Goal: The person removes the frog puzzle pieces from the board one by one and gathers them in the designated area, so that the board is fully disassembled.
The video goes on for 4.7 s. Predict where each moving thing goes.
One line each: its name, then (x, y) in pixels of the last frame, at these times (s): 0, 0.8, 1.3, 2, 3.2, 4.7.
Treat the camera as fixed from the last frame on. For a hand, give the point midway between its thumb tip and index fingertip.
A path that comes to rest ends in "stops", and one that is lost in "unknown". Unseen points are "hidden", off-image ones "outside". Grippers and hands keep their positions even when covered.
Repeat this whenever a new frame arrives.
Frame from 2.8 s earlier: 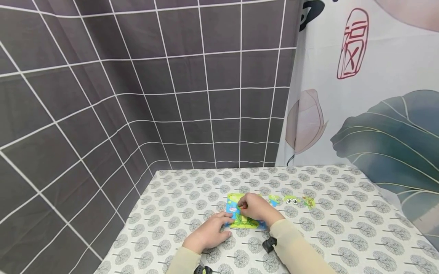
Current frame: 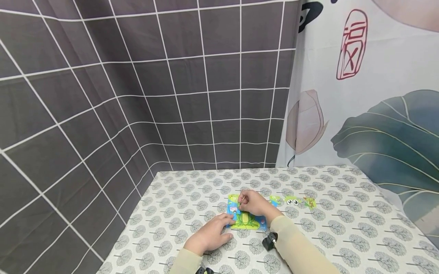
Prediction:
blue puzzle piece with pink lotus: (234, 208) (241, 208) (251, 210) (264, 211) (275, 213) (275, 216)
right hand: (242, 207) (249, 207) (259, 208) (273, 209) (284, 213) (275, 212)

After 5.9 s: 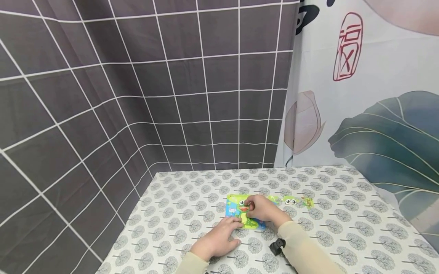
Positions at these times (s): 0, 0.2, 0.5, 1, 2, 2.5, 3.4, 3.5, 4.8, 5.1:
puzzle piece with red frog mouth: (244, 210) (244, 210) (244, 210) (244, 210) (244, 208) (244, 208) (246, 208) (247, 208) (270, 209) (275, 210)
right hand: (248, 212) (248, 214) (248, 211) (248, 212) (250, 211) (251, 209) (252, 207) (253, 207) (276, 209) (282, 210)

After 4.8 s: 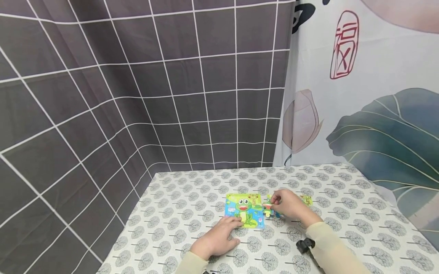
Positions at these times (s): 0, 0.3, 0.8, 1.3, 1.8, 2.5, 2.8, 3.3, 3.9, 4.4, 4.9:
puzzle piece with red frog mouth: (268, 208) (274, 208) (281, 209) (287, 211) (291, 212) stops
right hand: (275, 208) (281, 209) (289, 210) (296, 212) (299, 212) (300, 211) (292, 209) (271, 209) (256, 211) stops

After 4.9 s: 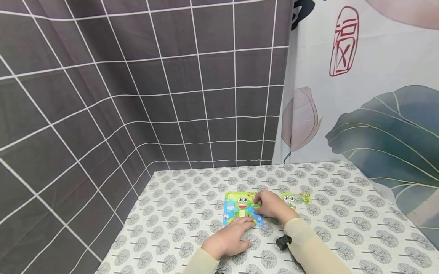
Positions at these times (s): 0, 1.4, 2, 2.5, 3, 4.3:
green and blue puzzle piece: (252, 208) (253, 207) (253, 207) (253, 206) (253, 204) (275, 204)
right hand: (258, 210) (260, 205) (259, 204) (259, 203) (260, 201) (282, 202)

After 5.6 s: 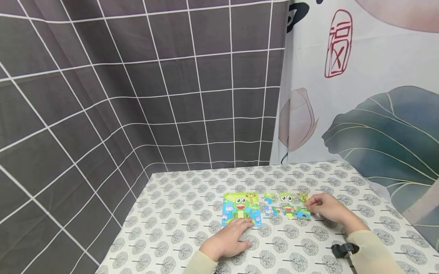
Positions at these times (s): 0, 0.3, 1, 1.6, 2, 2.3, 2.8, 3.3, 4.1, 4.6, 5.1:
right hand: (311, 209) (315, 208) (315, 209) (315, 209) (314, 208) (310, 208) (288, 206) (264, 209) (243, 214) (237, 216) (238, 218)

